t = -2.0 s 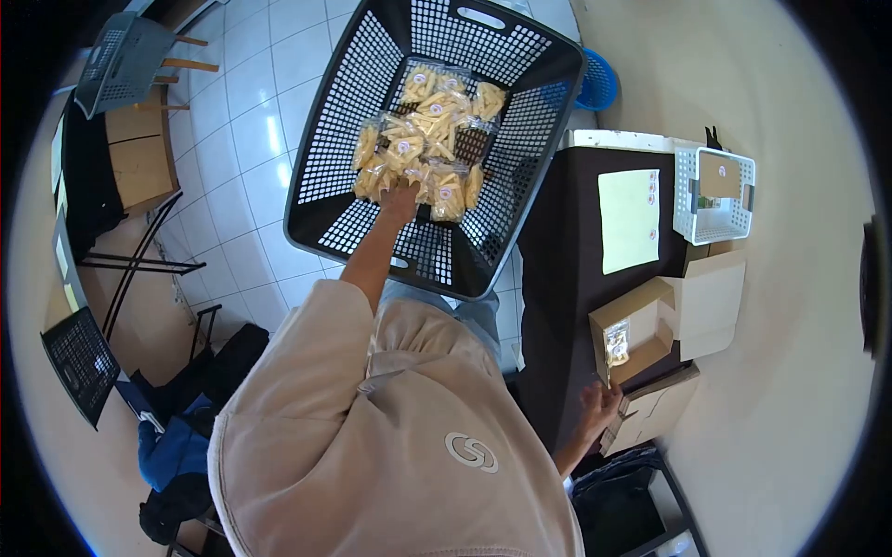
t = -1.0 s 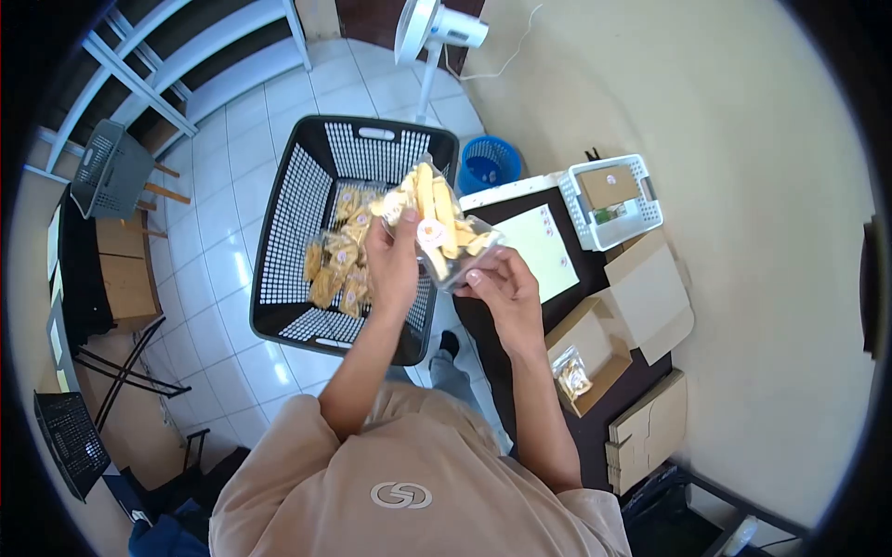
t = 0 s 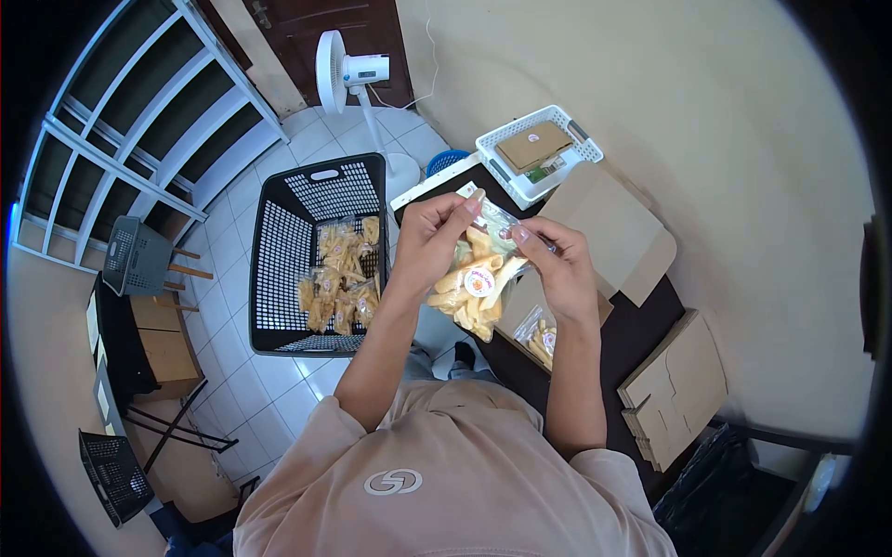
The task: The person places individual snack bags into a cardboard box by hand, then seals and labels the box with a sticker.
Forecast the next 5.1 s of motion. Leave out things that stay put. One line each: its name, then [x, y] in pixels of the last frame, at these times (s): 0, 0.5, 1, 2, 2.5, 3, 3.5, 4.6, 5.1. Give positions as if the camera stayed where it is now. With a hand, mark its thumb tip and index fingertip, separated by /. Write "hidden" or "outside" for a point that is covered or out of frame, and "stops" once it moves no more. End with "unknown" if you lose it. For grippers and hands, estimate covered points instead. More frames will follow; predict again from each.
clear bag of yellow snack sticks: [475, 272] [475, 257] [502, 255] [447, 335] [437, 331] [458, 328] [555, 296] [518, 312] [520, 320]
left hand: [474, 202]/[483, 218] [432, 196]/[448, 210] [469, 204]/[473, 215] [449, 286]/[443, 300] [426, 283]/[428, 295] [459, 282]/[449, 300] [376, 265]/[391, 279] [296, 290]/[301, 292] [315, 320]/[307, 325]
right hand: [517, 231]/[507, 234] [506, 257]/[505, 260] [492, 256]/[510, 227] [461, 307]/[465, 315] [467, 326]/[476, 334] [469, 325]/[471, 326] [581, 288]/[576, 292] [521, 302]/[531, 309] [515, 313]/[523, 316]

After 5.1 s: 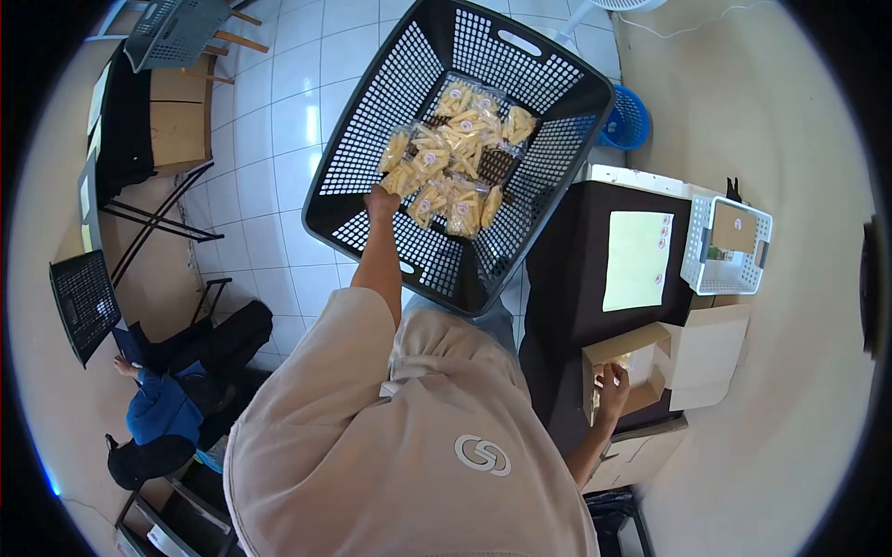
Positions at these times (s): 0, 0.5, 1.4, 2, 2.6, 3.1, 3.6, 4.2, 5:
clear bag of yellow snack sticks: [428, 201] [435, 196] [507, 202] [634, 389] [639, 429] [582, 429] [570, 416] [605, 417] [644, 352]
left hand: [393, 194]/[379, 192] [445, 199]/[437, 198] [500, 230]/[496, 217] [610, 407]/[620, 381] [635, 424]/[649, 401] [619, 409]/[606, 406] [605, 378]/[586, 380] [634, 380]/[614, 383] [582, 340]/[585, 321]
right hand: [609, 366]/[610, 365] [611, 387]/[612, 386] [613, 339]/[621, 326] [638, 394]/[661, 371] [635, 435]/[660, 414] [611, 420]/[605, 417] [598, 425]/[594, 422] [617, 441]/[614, 443] [644, 360]/[644, 361]

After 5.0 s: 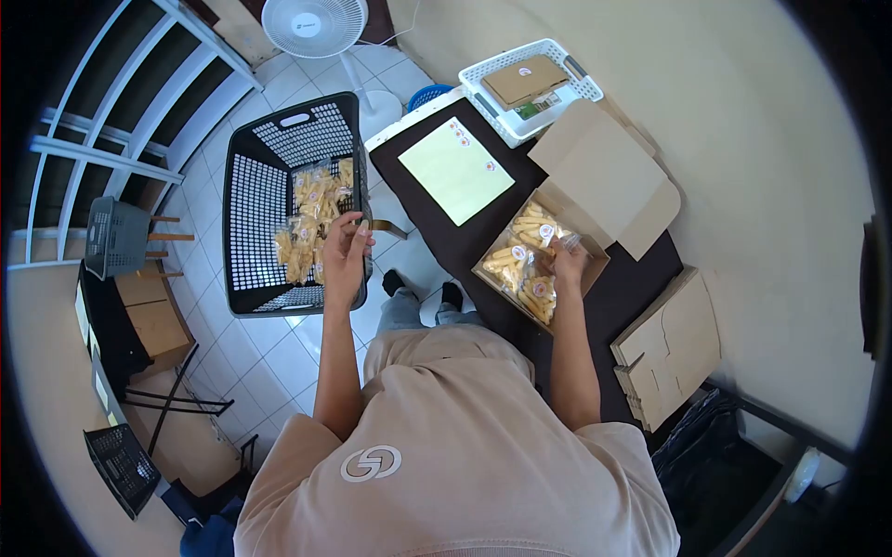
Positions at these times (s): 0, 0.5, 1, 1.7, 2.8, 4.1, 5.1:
clear bag of yellow snack sticks: hidden [324, 262] [324, 262] [305, 235] [401, 215] [424, 287] [575, 246]
left hand: [361, 228]/[361, 217] [263, 259]/[262, 255] [318, 268]/[313, 268] [317, 237]/[308, 237] [369, 186]/[375, 188] [422, 239]/[422, 250] [387, 237]/[387, 233]
right hand: [553, 237]/[556, 239] [546, 239]/[565, 239] [561, 250]/[575, 253] [488, 233]/[493, 236] [411, 227]/[417, 206] [446, 271]/[449, 285] [587, 260]/[593, 242]

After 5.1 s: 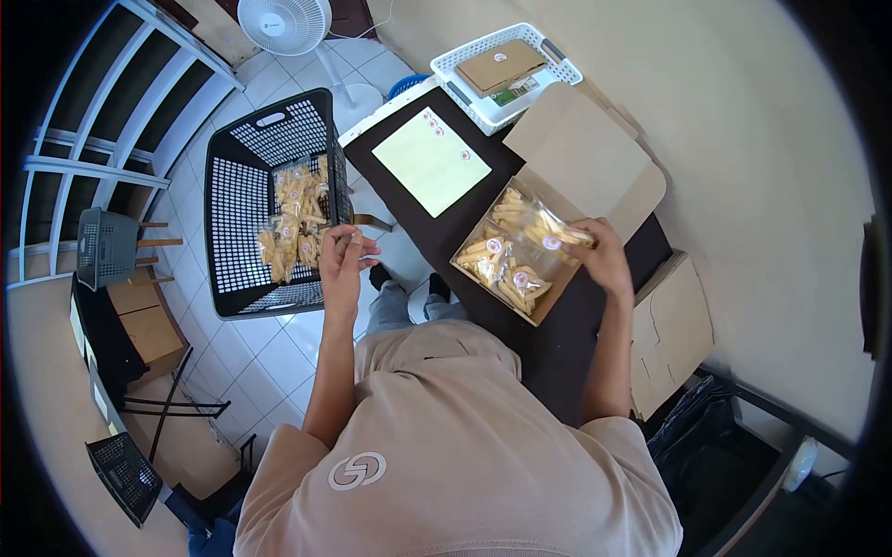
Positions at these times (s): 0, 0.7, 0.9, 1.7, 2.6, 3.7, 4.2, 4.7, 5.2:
clear bag of yellow snack sticks: [553, 234] [543, 249] [548, 244] hidden hidden [550, 248] stops
clear bag of yellow snack sticks: [308, 248] [308, 248] [308, 248] [308, 248] [305, 237] [381, 241] [429, 256] [425, 249] [424, 291]
left hand: [355, 235]/[355, 230] [348, 249]/[344, 241] [330, 250]/[328, 243] [262, 263]/[263, 266] [321, 229]/[311, 228] [408, 255]/[386, 225] [431, 222]/[428, 212] [416, 206]/[424, 220] [428, 244]/[422, 260]
right hand: [566, 248]/[571, 230] [551, 240]/[556, 225] [541, 260]/[546, 249] [478, 224]/[481, 223] [428, 240]/[435, 240] [408, 236]/[420, 207] [446, 245]/[459, 215] [445, 246]/[453, 230] [431, 257]/[438, 264]

